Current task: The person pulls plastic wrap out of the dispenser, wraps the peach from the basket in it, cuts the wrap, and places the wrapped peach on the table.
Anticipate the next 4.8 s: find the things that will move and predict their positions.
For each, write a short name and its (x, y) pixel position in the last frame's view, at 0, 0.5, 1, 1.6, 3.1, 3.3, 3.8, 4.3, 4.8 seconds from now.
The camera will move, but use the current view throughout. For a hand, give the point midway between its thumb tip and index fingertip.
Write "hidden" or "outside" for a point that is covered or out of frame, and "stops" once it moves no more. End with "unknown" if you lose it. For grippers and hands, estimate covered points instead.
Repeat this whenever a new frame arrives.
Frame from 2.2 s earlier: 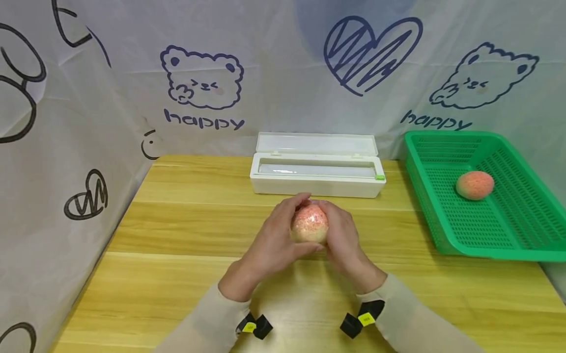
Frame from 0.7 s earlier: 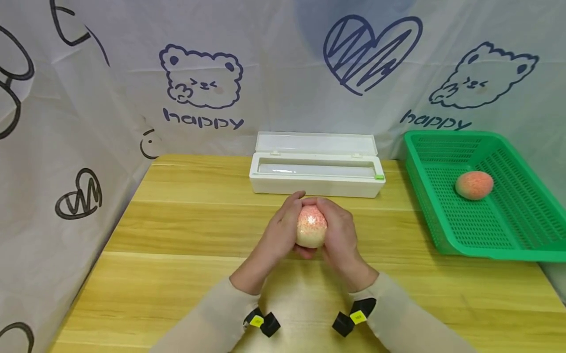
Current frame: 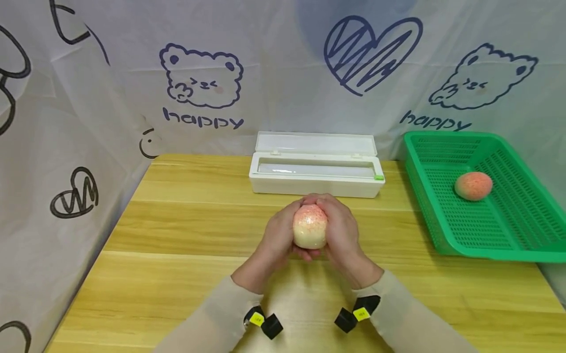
right hand: (308, 200) (309, 194) (308, 193) (301, 195) (302, 193) (302, 198) (312, 200) (314, 190) (308, 198)

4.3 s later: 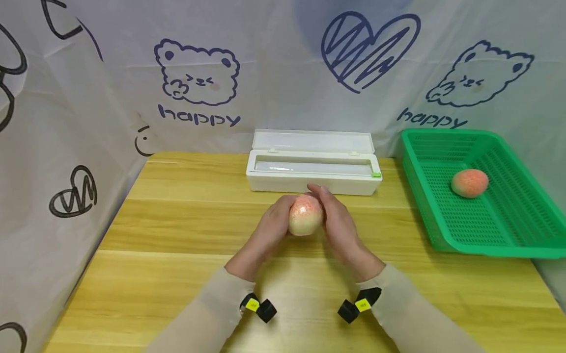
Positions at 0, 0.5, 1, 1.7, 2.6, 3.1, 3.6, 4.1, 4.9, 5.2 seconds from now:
peach wrapped in plastic film: (305, 215) (305, 218) (305, 219) (298, 215) (279, 223) (217, 207) (202, 206) stops
left hand: (297, 196) (299, 199) (298, 200) (292, 195) (279, 218) (220, 205) (203, 205) (207, 202) (201, 200) (203, 200)
right hand: (312, 187) (306, 196) (305, 195) (297, 210) (299, 216) (317, 215) (320, 218) (320, 217) (324, 216) (325, 215)

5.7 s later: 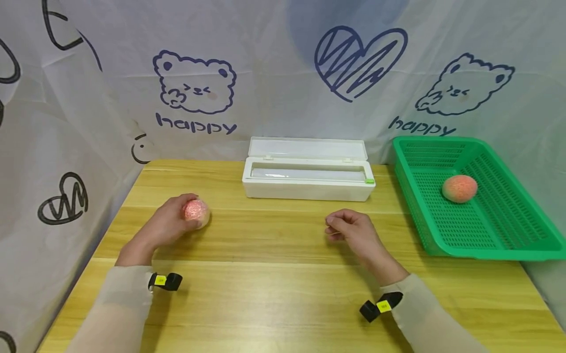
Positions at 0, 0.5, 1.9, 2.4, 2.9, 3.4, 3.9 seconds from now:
small green cutter slider: (370, 181) (370, 181) hidden hidden (365, 180) (362, 180) (316, 178)
left hand: (202, 207) (204, 205) (250, 182) stops
right hand: (324, 217) (330, 209) (365, 178) (362, 176) (363, 177) (357, 177) (317, 179)

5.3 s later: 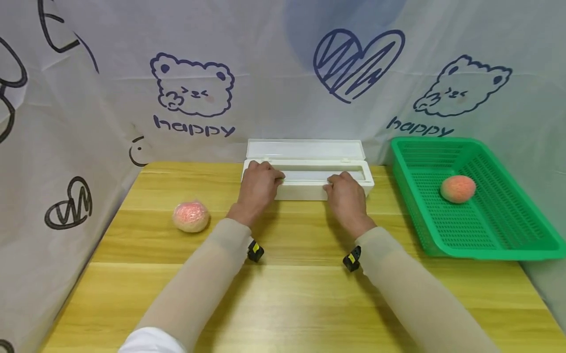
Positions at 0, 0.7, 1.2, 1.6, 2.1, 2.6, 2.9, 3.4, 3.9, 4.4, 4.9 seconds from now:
left hand: (280, 179) (251, 178) (250, 175) (248, 172) (248, 171) (248, 170) (254, 171) (257, 174) (257, 165) (256, 159) (256, 158)
right hand: (321, 184) (323, 184) (322, 183) (329, 181) (339, 182) (347, 175) (348, 171) (348, 172) (354, 170) (349, 178) (356, 168)

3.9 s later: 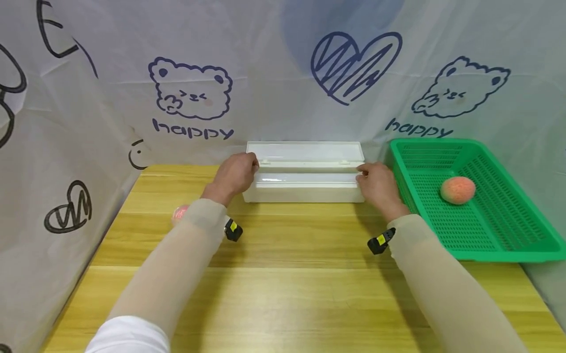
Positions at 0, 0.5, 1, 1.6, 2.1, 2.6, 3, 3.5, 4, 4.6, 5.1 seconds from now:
clear plastic wrap sheet: hidden (307, 175) (307, 172) (306, 172) (305, 173) (308, 166) (309, 165) (310, 160) (312, 154) (315, 152) (317, 154)
left hand: (256, 168) (255, 161) (255, 161) (253, 162) (253, 164) (252, 156) (250, 149) (247, 140) (246, 130) (243, 125) (244, 124)
right hand: (353, 172) (348, 179) (355, 170) (353, 166) (352, 171) (359, 157) (363, 151) (370, 138) (379, 130) (392, 124) (405, 121)

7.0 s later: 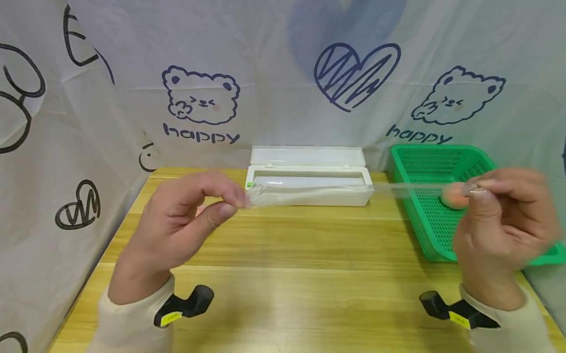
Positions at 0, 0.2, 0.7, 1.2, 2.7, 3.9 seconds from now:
clear plastic wrap sheet: (341, 193) (344, 207) (329, 245) (320, 273) (312, 277) (314, 280)
left hand: (237, 207) (230, 227) (225, 275) (235, 311) outside outside
right hand: (464, 188) (474, 207) (449, 259) (417, 309) unknown

